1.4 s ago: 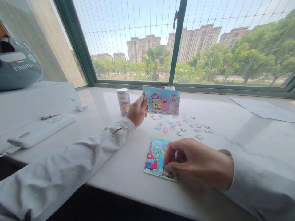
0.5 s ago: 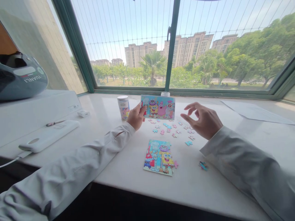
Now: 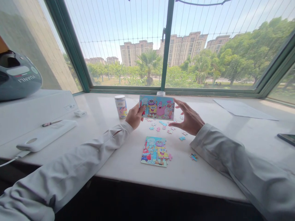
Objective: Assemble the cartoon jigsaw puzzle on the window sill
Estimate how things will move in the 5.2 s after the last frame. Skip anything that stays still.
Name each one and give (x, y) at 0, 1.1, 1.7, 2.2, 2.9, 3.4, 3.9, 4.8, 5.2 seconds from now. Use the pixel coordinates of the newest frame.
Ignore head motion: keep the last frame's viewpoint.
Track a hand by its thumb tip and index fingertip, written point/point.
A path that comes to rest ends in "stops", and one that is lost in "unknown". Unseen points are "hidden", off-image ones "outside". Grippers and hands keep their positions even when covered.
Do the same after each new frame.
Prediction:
cartoon reference picture card: (157, 107) (157, 110) (158, 110) (160, 111) (159, 112) (160, 109) (155, 105) (146, 98) (142, 98)
left hand: (145, 106)/(144, 112) (146, 109)/(144, 114) (146, 112)/(144, 116) (151, 115)/(141, 98) (151, 113)/(144, 104) (155, 119)/(150, 121) unknown
right hand: (169, 125)/(173, 98) (172, 124)/(170, 103) (174, 123)/(171, 105) (175, 123)/(171, 105) (176, 122)/(172, 104) (175, 121)/(173, 105) (181, 111)/(180, 103) (189, 100)/(189, 102) (188, 111)/(192, 110)

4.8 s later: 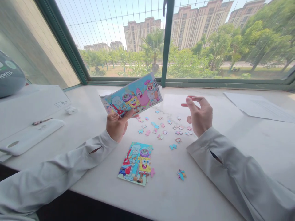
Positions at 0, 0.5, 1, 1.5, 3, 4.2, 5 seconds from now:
cartoon reference picture card: (132, 97) (127, 97) (127, 95) (128, 95) (137, 99) (138, 99) (146, 110)
jigsaw edge piece with cartoon foot: hidden (179, 133) (176, 130) (174, 129) (152, 184) (148, 183) (148, 183)
left hand: (134, 111)/(132, 115) (131, 109)/(129, 111) (131, 110)/(130, 111) (132, 108)/(130, 110) (137, 112)/(136, 115) (136, 113)/(137, 116) (142, 120)/(140, 127)
right hand: (185, 101)/(186, 102) (186, 111)/(191, 110) (173, 129)/(180, 126) (173, 130)/(175, 128) (150, 185)/(158, 192) (164, 127)/(171, 134) (163, 127)/(173, 94)

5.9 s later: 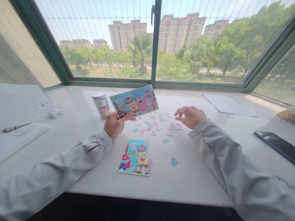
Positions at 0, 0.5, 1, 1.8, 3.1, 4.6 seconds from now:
pink and green jigsaw piece: hidden hidden hidden (160, 123) (167, 117) (153, 170)
left hand: (133, 114)/(131, 121) (134, 115)/(133, 118) (134, 113)/(133, 119) (134, 113)/(134, 117) (135, 112)/(135, 116) (133, 113)/(135, 111)
right hand: (177, 118)/(176, 117) (164, 121)/(161, 115) (158, 120)/(156, 120) (160, 121)/(161, 121) (165, 117)/(166, 115) (148, 174)/(159, 169)

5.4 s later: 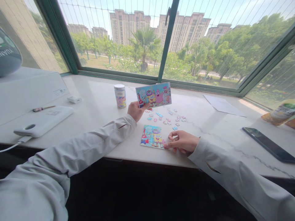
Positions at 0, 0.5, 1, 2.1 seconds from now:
right hand: (162, 148)/(172, 141) (161, 148)/(171, 140) (166, 145)/(168, 143) (168, 146)/(167, 146)

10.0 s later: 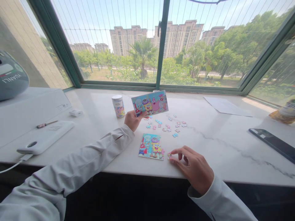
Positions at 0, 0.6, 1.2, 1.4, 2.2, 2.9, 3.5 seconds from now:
pink and green jigsaw piece: (170, 157) (172, 156) (172, 156) (172, 156) (174, 157) (183, 157) (192, 135)
blue multicolored jigsaw piece: (184, 150) (184, 150) (184, 145) (185, 146) hidden hidden (185, 142)
right hand: (171, 158)/(171, 156) (191, 148)/(191, 146) (185, 147)/(184, 144) (185, 146)/(185, 145) (174, 159)/(174, 156) (182, 155)/(184, 155) (190, 133)/(193, 133)

